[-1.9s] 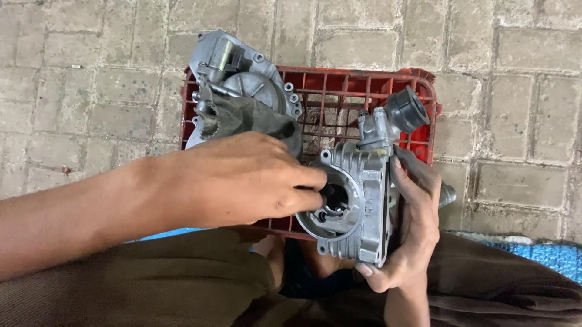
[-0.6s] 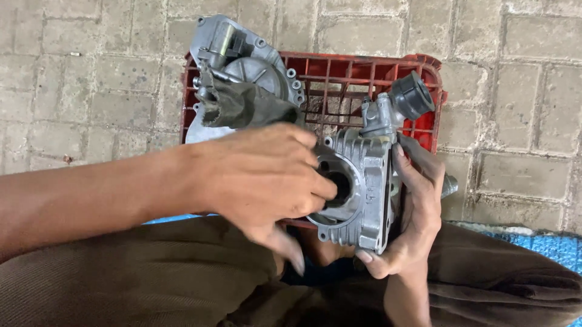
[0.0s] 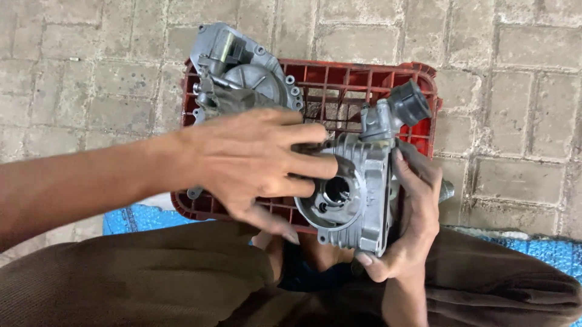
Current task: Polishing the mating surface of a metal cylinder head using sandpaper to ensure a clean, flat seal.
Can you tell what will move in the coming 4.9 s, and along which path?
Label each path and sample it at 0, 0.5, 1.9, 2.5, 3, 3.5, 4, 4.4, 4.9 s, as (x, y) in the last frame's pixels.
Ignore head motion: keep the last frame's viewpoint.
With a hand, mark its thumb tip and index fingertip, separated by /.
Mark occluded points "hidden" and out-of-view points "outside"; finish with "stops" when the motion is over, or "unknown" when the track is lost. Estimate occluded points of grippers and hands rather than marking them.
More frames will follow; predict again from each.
left hand: (294, 230)/(285, 181) (305, 240)/(293, 188) (322, 169)/(319, 162) (312, 223)/(291, 199) (321, 230)/(290, 214) (308, 199)/(293, 146) (318, 224)/(288, 233) (320, 180)/(355, 197) (316, 223)/(308, 212)
right hand: (354, 254)/(393, 154) (359, 255)/(396, 154) (353, 253)/(391, 155) (351, 254)/(388, 157) (356, 253)/(392, 156) (361, 246)/(400, 150) (357, 248)/(394, 150) (366, 244)/(401, 150) (357, 246)/(393, 150)

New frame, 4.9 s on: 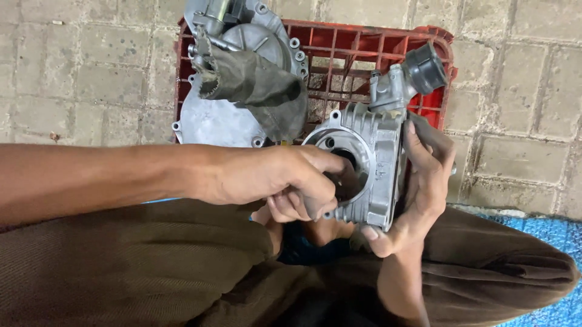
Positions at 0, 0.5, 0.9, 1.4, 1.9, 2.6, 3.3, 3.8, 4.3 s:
finned metal cylinder head: (364, 160) (364, 161) (368, 155) (367, 151) (368, 124) (354, 127) (352, 123) (348, 121) (348, 120)
small dark piece of sandpaper: hidden hidden hidden (504, 140) (438, 155) (407, 172) (358, 167) hidden hidden
left hand: (322, 205)/(313, 193) (363, 184)/(337, 197) (370, 176)/(380, 183) (377, 190)/(367, 176) (388, 125)/(360, 108) (357, 131)/(327, 140) (335, 122)/(336, 130) (334, 119)/(340, 127) (293, 188)/(317, 110)
right hand: (363, 228)/(404, 127) (360, 227)/(405, 128) (399, 195)/(401, 147) (509, 156)/(538, 154) (444, 163)/(462, 156) (404, 183)/(422, 169) (329, 192)/(336, 178) (335, 192)/(333, 185) (384, 152)/(381, 141)

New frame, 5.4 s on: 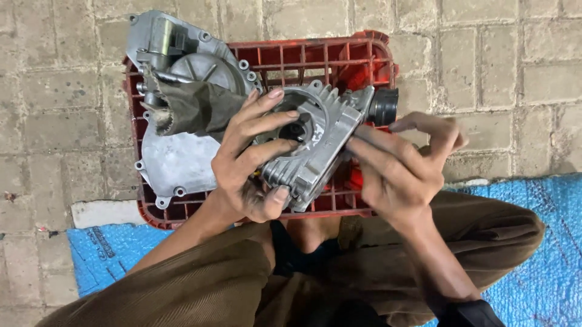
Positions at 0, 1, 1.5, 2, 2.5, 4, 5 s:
small dark piece of sandpaper: (346, 153) hidden hidden hidden (364, 141) (346, 152) (382, 152)
right hand: (363, 141)/(347, 140) (309, 224)/(318, 191) (307, 226)/(312, 195) (310, 210)/(309, 195) (378, 144)/(410, 112) (355, 137)/(355, 146) (384, 156)/(416, 156)

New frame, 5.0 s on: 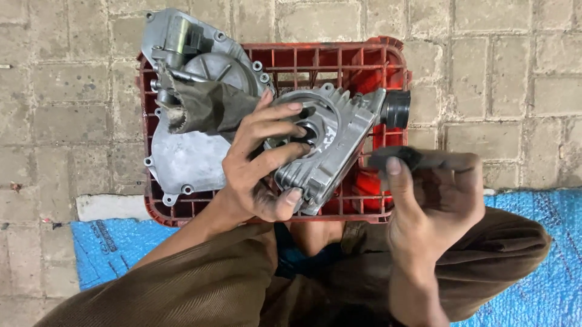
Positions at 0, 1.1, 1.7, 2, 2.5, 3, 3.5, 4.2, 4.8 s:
finned metal cylinder head: (320, 144) (320, 142) (320, 144) (325, 146) (327, 149) (325, 149) (329, 152) (328, 147) (327, 147)
small dark piece of sandpaper: (391, 159) (345, 188) (341, 199) (390, 183) (346, 206) (366, 184) (418, 180) (403, 185) (329, 219)
left hand: (300, 190)/(307, 153) (304, 191)/(307, 149) (303, 194)/(308, 154) (305, 193)/(311, 153) (306, 198)/(313, 154) (272, 175)/(314, 146) (288, 167)/(312, 146) (286, 166)/(312, 147) (282, 166)/(310, 145)
right hand: (393, 163)/(425, 164) (341, 205)/(363, 170) (330, 217)/(383, 175) (400, 192)/(432, 184) (349, 221)/(376, 207) (368, 174)/(403, 169) (451, 187)/(496, 170) (417, 191)/(432, 174) (336, 220)/(334, 216)

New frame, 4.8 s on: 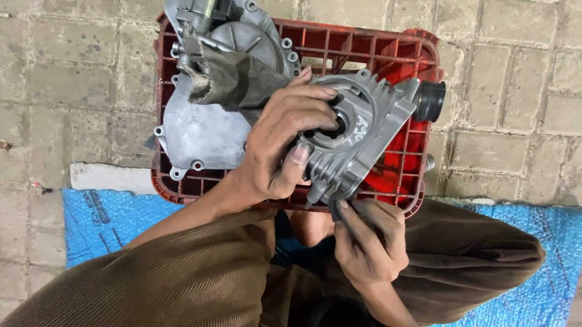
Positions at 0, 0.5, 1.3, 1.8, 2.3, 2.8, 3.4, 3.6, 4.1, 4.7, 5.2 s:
finned metal cylinder head: (355, 131) (354, 131) (351, 135) (351, 133) (353, 133) (355, 132) (352, 134) (344, 130) (341, 134) (347, 123) (354, 122)
small dark piece of sandpaper: (336, 207) (331, 204) (334, 207) (337, 209) (357, 214) (370, 195) (400, 174) (405, 158) (409, 151) (423, 158) (397, 185)
left hand: (307, 144)/(333, 128) (306, 146)/(337, 130) (300, 145)/(335, 132) (304, 151)/(331, 135) (305, 150)/(332, 134) (319, 171)/(328, 147) (328, 96)/(385, 84) (329, 114)/(386, 79) (329, 103)/(376, 90) (344, 93)/(351, 68) (347, 90)/(360, 59)
right hand: (342, 210)/(343, 205) (336, 203)/(328, 202) (340, 205)/(334, 202) (347, 205)/(340, 203) (364, 219)/(374, 211) (373, 200)/(389, 190) (393, 174)/(411, 169) (398, 162)/(413, 157) (403, 154)/(418, 153) (418, 161)/(430, 156) (395, 187)/(415, 184)

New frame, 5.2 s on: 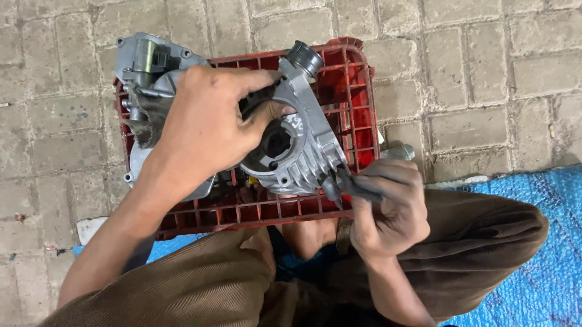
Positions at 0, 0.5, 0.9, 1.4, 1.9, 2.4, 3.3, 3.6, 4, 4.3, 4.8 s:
small dark piece of sandpaper: (351, 184) (334, 185) (332, 188) (340, 181) (340, 182) (334, 183) (339, 181) (336, 184) (339, 187) (333, 188) (342, 187)
right hand: (352, 187)/(365, 180) (343, 188)/(342, 169) (335, 188)/(341, 171) (351, 184)/(356, 170) (356, 186)/(355, 168) (348, 182)/(348, 170) (343, 185)/(353, 169) (349, 185)/(356, 171) (347, 191)/(353, 178) (339, 190)/(346, 178) (348, 189)/(354, 178)

